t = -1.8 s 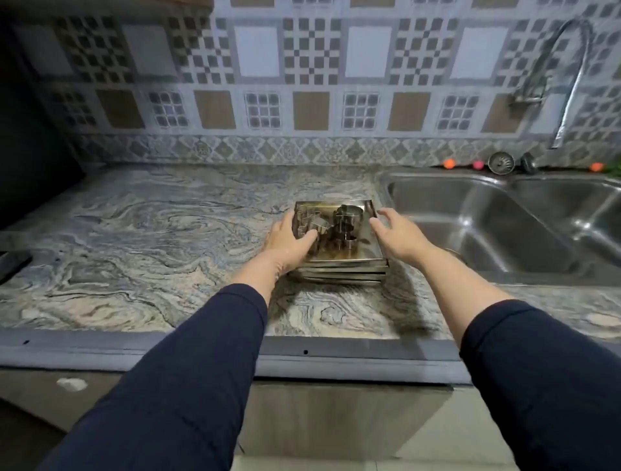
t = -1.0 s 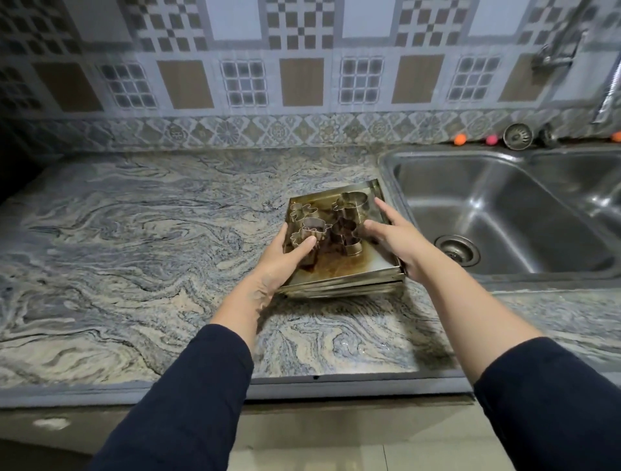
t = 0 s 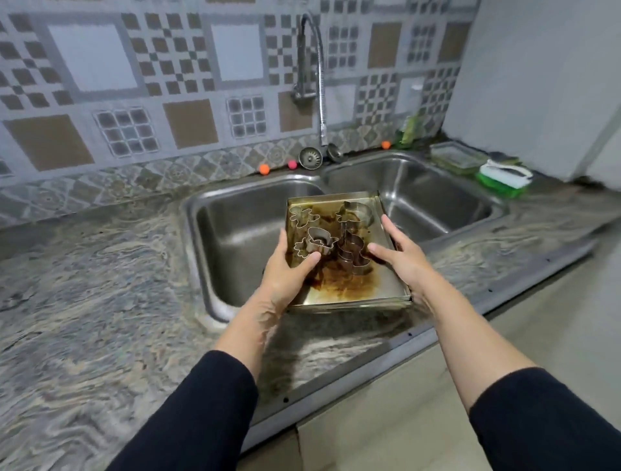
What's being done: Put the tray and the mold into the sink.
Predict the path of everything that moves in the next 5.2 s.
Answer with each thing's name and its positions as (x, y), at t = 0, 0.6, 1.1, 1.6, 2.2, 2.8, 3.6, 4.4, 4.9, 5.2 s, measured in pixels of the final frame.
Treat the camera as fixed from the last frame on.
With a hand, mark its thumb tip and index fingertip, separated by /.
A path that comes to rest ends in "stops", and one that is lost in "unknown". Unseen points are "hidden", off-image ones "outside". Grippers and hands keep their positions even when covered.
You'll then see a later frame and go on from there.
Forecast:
stained metal baking tray: (344, 253) (410, 207) (404, 218) (394, 231) (395, 237) (395, 237) (395, 237) (397, 229) (395, 224) (398, 202)
stained metal baking tray: (349, 309) (419, 241) (421, 240) (417, 252) hidden hidden hidden hidden hidden hidden
bunch of metal cookie molds: (332, 233) (409, 185) (405, 195) (399, 208) (401, 211) (402, 209) (373, 209) stops
left hand: (320, 254)/(294, 226) (399, 196)/(370, 183) (405, 202)/(379, 200) (396, 219)/(371, 217) (405, 231)/(385, 211) (403, 224)/(386, 212) (373, 229)/(359, 222) (391, 213)/(373, 202) (395, 207)/(380, 191) (398, 188)/(383, 174)
right hand: (367, 246)/(381, 212) (438, 188)/(444, 171) (424, 196)/(423, 189) (414, 210)/(411, 200) (411, 228)/(395, 204) (412, 218)/(397, 211) (371, 208)/(359, 202) (420, 223)/(416, 211) (436, 195)/(428, 189) (491, 160)/(490, 146)

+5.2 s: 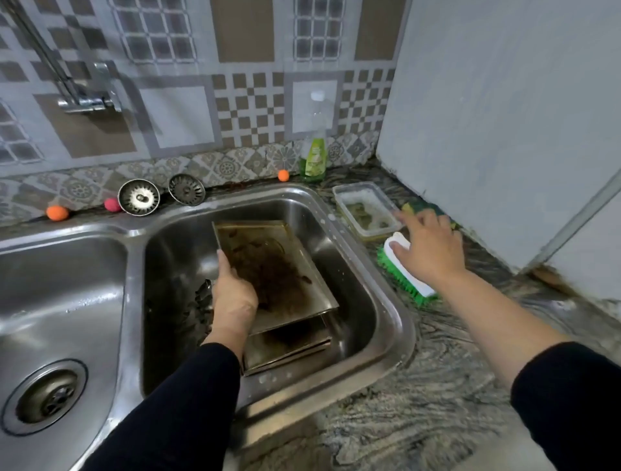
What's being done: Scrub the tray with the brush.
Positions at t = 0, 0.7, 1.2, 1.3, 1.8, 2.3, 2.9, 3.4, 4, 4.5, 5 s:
stained metal baking tray: (272, 274) (273, 248) (269, 247) (273, 247) (266, 244) (244, 232) (270, 241) (262, 248) (262, 241) (252, 247) (247, 236)
white scrub brush with green bristles: (406, 266) (363, 193) (323, 182) (295, 181) (279, 198) (260, 208) (224, 178) (239, 189) (270, 158) (281, 149) (289, 140)
left hand: (238, 274)/(221, 245) (231, 240)/(219, 213) (225, 245)/(209, 220) (229, 244)/(212, 218) (212, 239)/(196, 202) (194, 231)/(172, 198) (223, 233)/(204, 197) (219, 235)/(200, 201) (228, 258)/(217, 198) (220, 249)/(189, 231) (202, 230)/(170, 207)
right hand: (393, 239)/(398, 213) (357, 186)/(364, 162) (317, 180)/(324, 152) (289, 179)/(295, 147) (270, 198)/(277, 161) (250, 211)/(253, 171) (215, 175)/(220, 133) (228, 184)/(238, 148) (204, 171)/(238, 132) (263, 174)/(274, 137) (277, 152)/(294, 90)

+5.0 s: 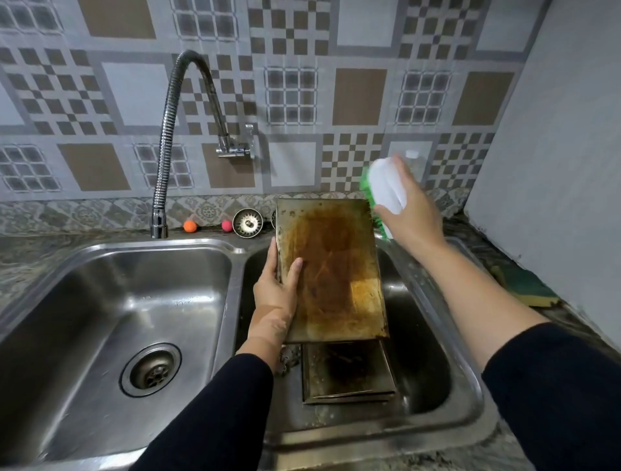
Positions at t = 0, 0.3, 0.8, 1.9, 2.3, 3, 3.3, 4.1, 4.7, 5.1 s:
stained metal baking tray: (330, 270) (317, 238) (316, 239) (352, 240) (290, 270) (173, 358) (179, 370) (164, 372) stops
stained metal baking tray: (346, 367) (346, 367) (346, 367) (346, 367) (346, 367) (346, 367) (346, 367) (346, 367) (345, 346) (346, 345)
white scrub brush with green bristles: (384, 192) (340, 276) (333, 286) (387, 192) (339, 172) (278, 272) (288, 286) (402, 276) (445, 256) (443, 243)
left hand: (300, 259)/(278, 236) (289, 227)/(272, 207) (284, 231)/(273, 210) (351, 261)/(343, 225) (264, 252)/(240, 229) (143, 349)/(133, 330) (146, 361)/(141, 349) (289, 310)/(300, 304) (311, 354)/(312, 351) (304, 358)/(299, 330)
right hand: (374, 203)/(398, 154) (336, 283)/(346, 236) (327, 294)/(339, 246) (351, 194)/(370, 166) (333, 186)/(346, 164) (272, 286)/(280, 240) (283, 303)/(290, 255) (389, 293)/(393, 241) (437, 263)/(441, 229) (434, 252)/(441, 214)

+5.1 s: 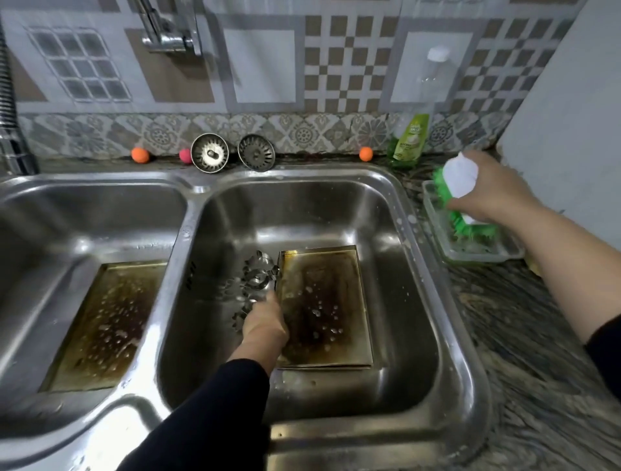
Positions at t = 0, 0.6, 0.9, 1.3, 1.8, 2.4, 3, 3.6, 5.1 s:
stained metal baking tray: (322, 307) (318, 306) (312, 302) (328, 276) (289, 245) (247, 220) (301, 216) (296, 252) (289, 196)
white scrub brush with green bristles: (460, 192) (335, 270) (324, 290) (308, 214) (277, 196) (295, 232) (358, 163) (389, 139) (340, 110)
left hand: (271, 320)/(270, 287) (280, 315)/(284, 296) (279, 284)/(272, 254) (285, 263)/(282, 226) (246, 240)/(237, 197) (208, 238)/(194, 177) (288, 271)/(281, 213) (245, 225)/(231, 193) (282, 194)/(277, 134)
right hand: (445, 204)/(464, 149) (328, 286)/(338, 231) (318, 308)/(332, 252) (302, 215)/(319, 172) (270, 185)/(289, 144) (285, 231)/(307, 181) (298, 176)/(337, 126) (354, 148)/(418, 99) (296, 87)/(373, 36)

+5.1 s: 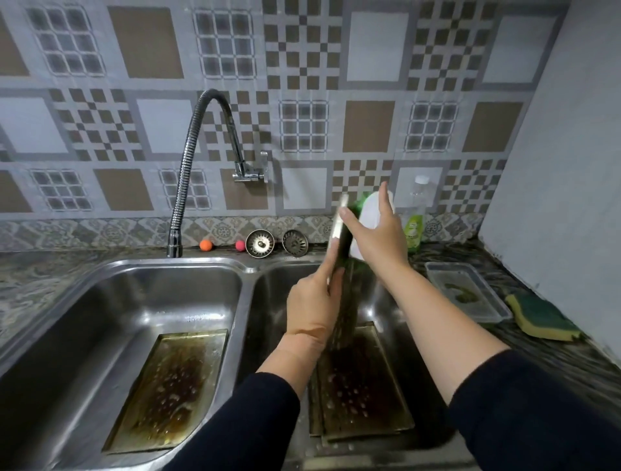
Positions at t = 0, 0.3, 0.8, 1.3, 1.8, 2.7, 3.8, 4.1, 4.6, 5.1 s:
stained metal baking tray: (343, 267) (361, 262) (258, 288) (150, 367) (160, 393) (159, 387) stops
stained metal baking tray: (361, 384) (361, 384) (361, 384) (361, 384) (361, 384) (354, 379) (355, 363) (338, 321) (332, 295) (338, 291)
white scrub brush with green bristles: (369, 218) (402, 213) (312, 195) (278, 277) (300, 310) (448, 272) (402, 273) (350, 312) (349, 256) (332, 258)
left hand: (336, 267)/(336, 232) (357, 284)/(348, 248) (243, 279)/(213, 253) (139, 360)/(125, 336) (145, 390)/(135, 361) (323, 364)/(329, 365) (323, 339)/(315, 322) (305, 314)/(296, 286) (291, 287)/(281, 256) (301, 281)/(294, 250)
right hand: (345, 207)/(384, 182) (369, 215)/(382, 195) (315, 201)/(312, 185) (264, 280)/(286, 242) (289, 317)/(304, 280) (437, 281)/(438, 243) (395, 278)/(400, 243) (346, 319)/(353, 281) (344, 259)/(356, 225) (327, 262)/(339, 226)

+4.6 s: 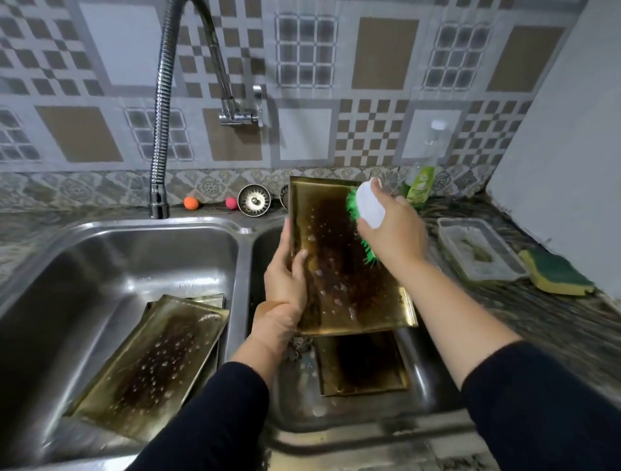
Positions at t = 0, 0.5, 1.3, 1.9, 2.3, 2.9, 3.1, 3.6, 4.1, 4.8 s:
stained metal baking tray: (347, 257) (356, 253) (332, 251) (365, 258) (360, 265) (337, 176) (370, 190) (358, 200) (350, 210) (313, 257)
white scrub brush with green bristles: (367, 214) (350, 216) (323, 225) (407, 176) (417, 165) (362, 217) (376, 156) (348, 159) (390, 186) (363, 143)
left hand: (301, 250)/(289, 215) (315, 244)/(304, 207) (287, 258)/(281, 207) (353, 263)/(347, 225) (321, 253)/(298, 229) (306, 176)/(286, 152) (330, 178)/(317, 146) (325, 190)/(316, 152) (343, 217)/(344, 175) (276, 231)/(253, 206)
right hand: (361, 217)/(375, 177) (344, 221)/(358, 178) (320, 224)/(335, 182) (364, 189)/(388, 158) (408, 180)/(423, 158) (355, 227)/(376, 164) (368, 164)/(396, 100) (343, 160)/(371, 107) (355, 169)/(397, 137) (373, 158)/(386, 126)

